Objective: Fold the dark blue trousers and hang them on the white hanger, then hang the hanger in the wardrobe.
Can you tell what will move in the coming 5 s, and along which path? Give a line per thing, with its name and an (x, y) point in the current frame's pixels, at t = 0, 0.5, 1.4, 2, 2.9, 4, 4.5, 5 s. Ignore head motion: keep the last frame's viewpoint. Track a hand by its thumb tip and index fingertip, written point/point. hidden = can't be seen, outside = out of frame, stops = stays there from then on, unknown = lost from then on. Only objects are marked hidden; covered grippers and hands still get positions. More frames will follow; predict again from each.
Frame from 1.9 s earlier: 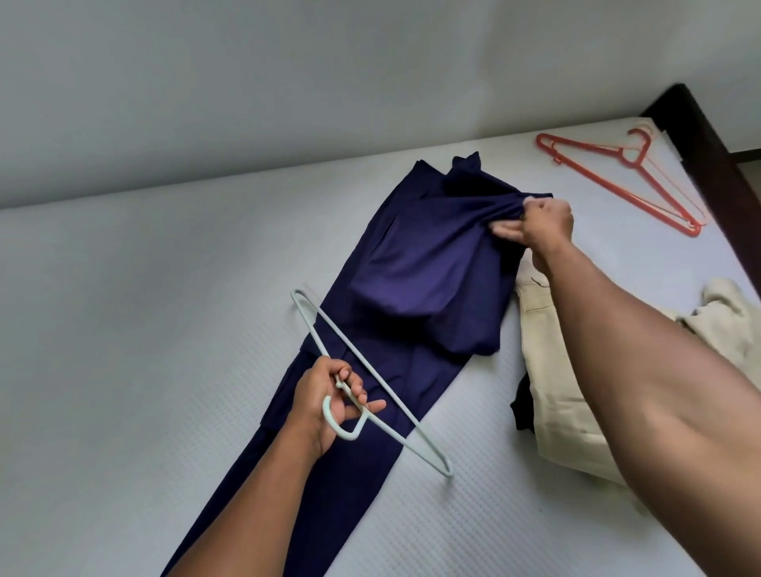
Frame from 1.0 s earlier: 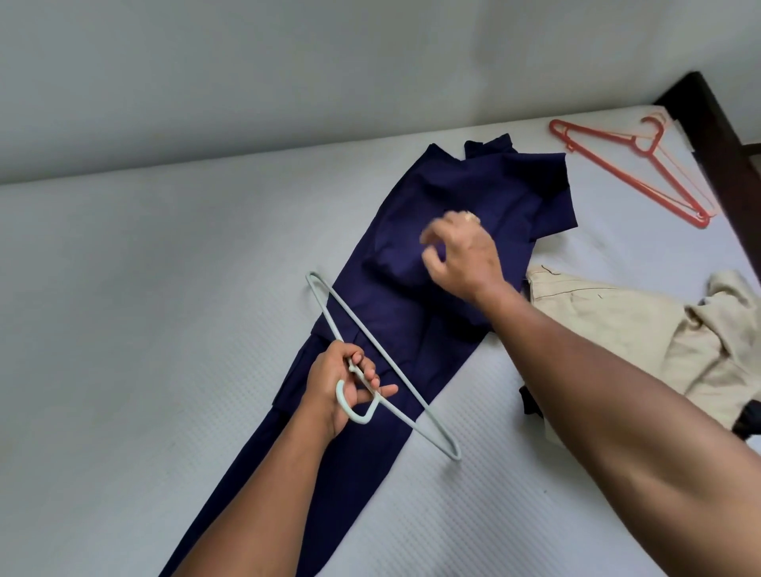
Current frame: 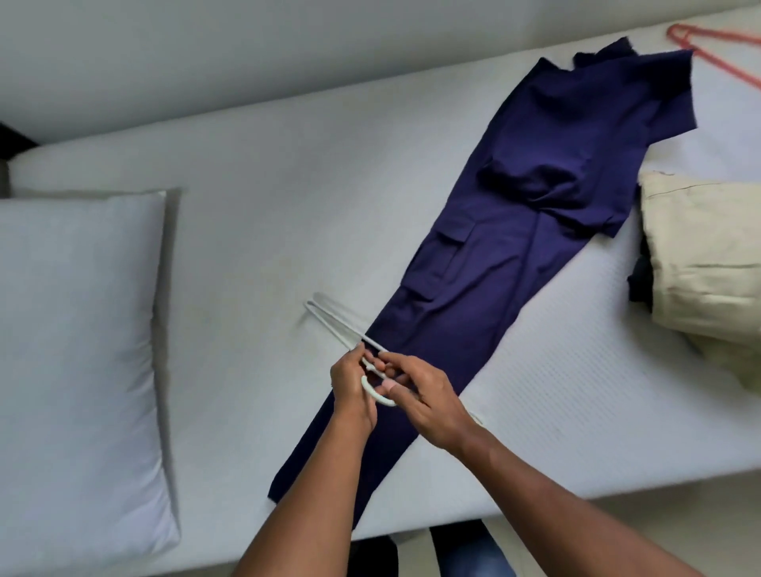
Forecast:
dark blue trousers: (493, 256) (493, 256) (493, 256) (472, 262) (471, 265) (466, 266) (473, 261) (478, 267)
white plastic hanger: (380, 366) (332, 439) (409, 404) (403, 417) (403, 417) (349, 476) (329, 500) (320, 456)
left hand: (366, 348)/(373, 361) (285, 464)/(268, 469) (315, 415)/(320, 404) (468, 193)/(451, 193) (445, 272)/(417, 275) (285, 449)/(274, 429) (261, 489)/(250, 502) (264, 479)/(255, 500)
right hand: (386, 384)/(380, 357) (342, 448)/(332, 445) (425, 393)/(417, 397) (578, 243)/(574, 257) (486, 315)/(487, 342) (361, 474)/(389, 469) (351, 502)/(350, 520) (344, 443)/(337, 445)

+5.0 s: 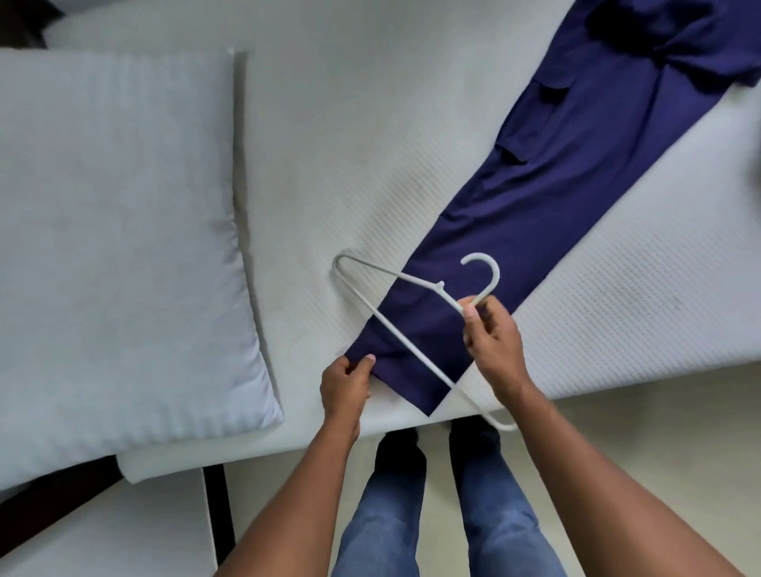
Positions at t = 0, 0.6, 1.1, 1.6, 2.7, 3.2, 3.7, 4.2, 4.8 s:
dark blue trousers: (577, 143) (603, 106) (605, 109) (651, 38) (663, 10) outside (647, 20) (648, 35) (672, 30)
white plastic hanger: (434, 327) (432, 322) (442, 333) (529, 235) (534, 213) (534, 201) (522, 209) (514, 222) (518, 225)
left hand: (371, 356)/(365, 375) (382, 271)/(433, 281) (399, 275)/(422, 309) (483, 170)/(501, 206) (495, 152)/(521, 179) (516, 144)/(544, 172) (502, 151)/(527, 178) (489, 171)/(508, 183) (502, 181)/(510, 178)
right hand: (468, 305)/(460, 308) (475, 324)/(473, 308) (465, 249)/(492, 261) (630, 47)/(647, 66) (580, 106)/(564, 95) (491, 118)/(538, 113) (504, 147)/(469, 160) (633, 93)/(631, 90) (666, 103)/(672, 118)

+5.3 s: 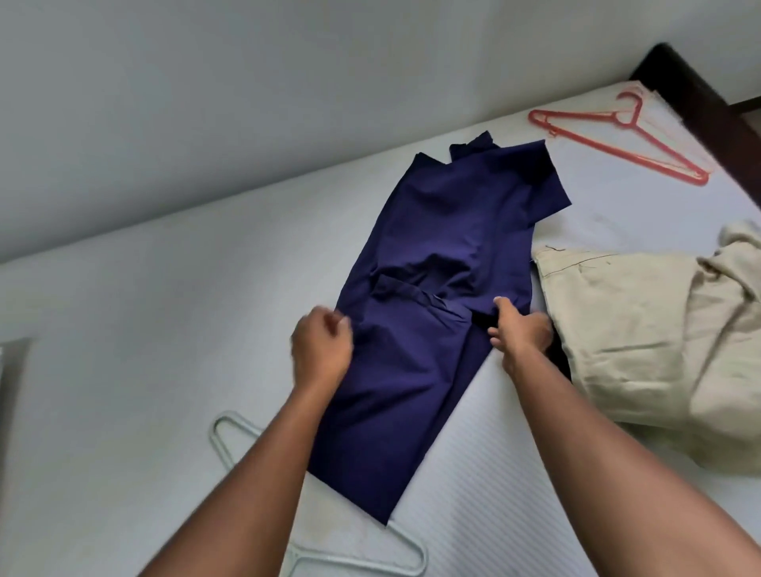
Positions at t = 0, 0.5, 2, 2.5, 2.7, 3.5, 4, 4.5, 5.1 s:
dark blue trousers: (422, 303) (419, 293) (420, 306) (407, 309) (410, 312) (408, 316) (408, 316) (420, 311) (407, 314)
white plastic hanger: (309, 518) (309, 518) (309, 518) (309, 518) (309, 518) (312, 515) (324, 523) stops
left hand: (342, 324)/(335, 325) (402, 199)/(394, 197) (307, 414)/(299, 399) (265, 385)/(267, 387) (290, 406)/(278, 403) (228, 443)/(217, 416) (374, 383)/(376, 349) (414, 395)/(406, 350) (294, 348)/(323, 354)
right hand: (498, 298)/(504, 314) (507, 281)/(514, 278) (394, 440)/(413, 441) (381, 485)/(393, 493) (370, 501)/(382, 492) (405, 509)/(410, 498) (475, 332)/(481, 314) (508, 209)/(507, 203) (416, 435)/(404, 434)

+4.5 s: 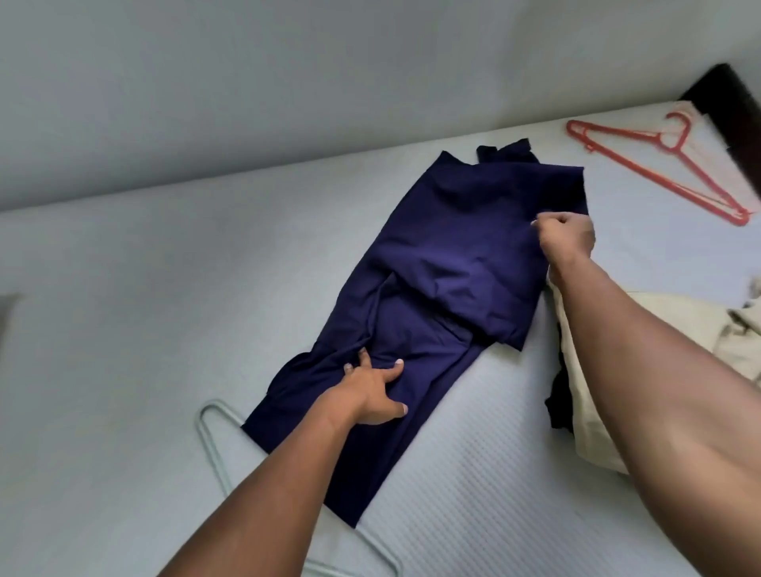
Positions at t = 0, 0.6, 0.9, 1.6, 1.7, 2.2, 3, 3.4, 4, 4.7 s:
dark blue trousers: (422, 321) (408, 325) (404, 324) (381, 344) (379, 353) (350, 374) (348, 388) (350, 391) (338, 410) (355, 397)
white plastic hanger: (303, 523) (303, 523) (303, 523) (294, 509) (296, 507) (300, 507) (257, 541) (254, 538) (302, 480) (334, 449)
left hand: (403, 409)/(402, 360) (284, 345)/(314, 354) (313, 409)/(311, 404) (250, 530)/(212, 531) (254, 535)/(223, 535) (236, 566)/(225, 551) outside outside outside (234, 442)/(227, 439)
right hand: (531, 226)/(531, 219) (400, 457)/(387, 453) (422, 316)/(465, 306) (318, 549)/(329, 545) (304, 557)/(322, 534) (275, 510)/(272, 475) (224, 550)/outside (195, 527)/outside (287, 474)/(279, 472) (340, 508)/(344, 556)

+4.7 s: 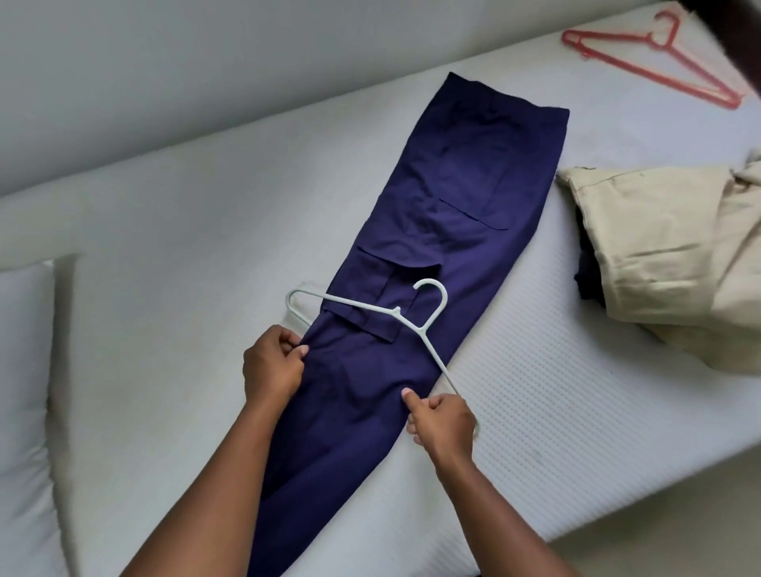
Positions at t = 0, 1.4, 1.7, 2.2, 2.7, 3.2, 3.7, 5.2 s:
dark blue trousers: (404, 297) (401, 295) (400, 297) (393, 301) (384, 318) (356, 344) hidden hidden
white plastic hanger: (398, 333) (398, 333) (398, 333) (387, 347) (369, 363) (338, 320) hidden hidden
left hand: (304, 349)/(297, 346) (301, 412)/(294, 416) (284, 429)/(266, 425) (208, 544)/(216, 533) (198, 547)/(204, 517) outside (242, 152)/(293, 175) unknown
right hand: (406, 391)/(416, 428) (375, 467)/(399, 467) (403, 441)/(407, 443) (402, 311)/(401, 323) (376, 339)/(375, 346) (366, 332)/(357, 329) unknown

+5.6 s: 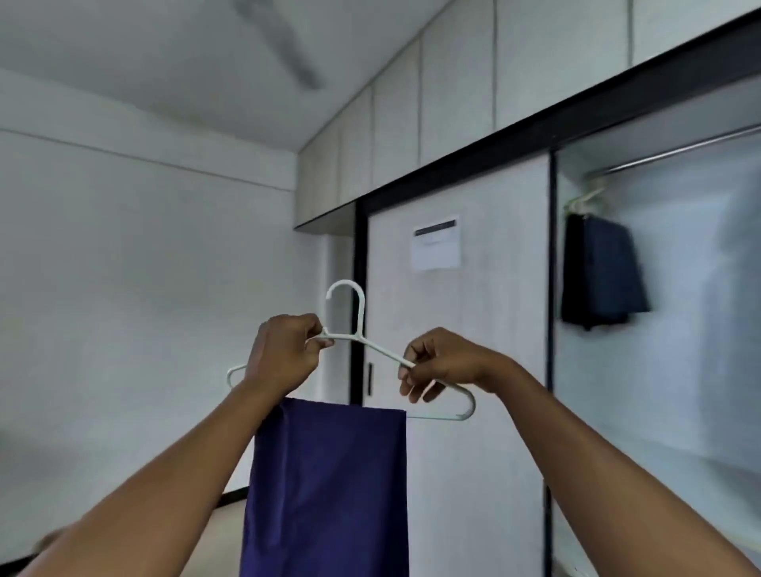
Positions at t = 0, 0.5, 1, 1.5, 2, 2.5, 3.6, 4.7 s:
dark blue trousers: (331, 490) (603, 420) outside outside outside outside outside outside
white plastic hanger: (354, 363) (604, 296) outside outside outside outside outside outside
left hand: (329, 342)/(318, 345) (569, 280)/(558, 293) outside outside outside outside outside outside
right hand: (415, 380)/(407, 380) (711, 297)/(693, 299) outside outside outside outside outside outside

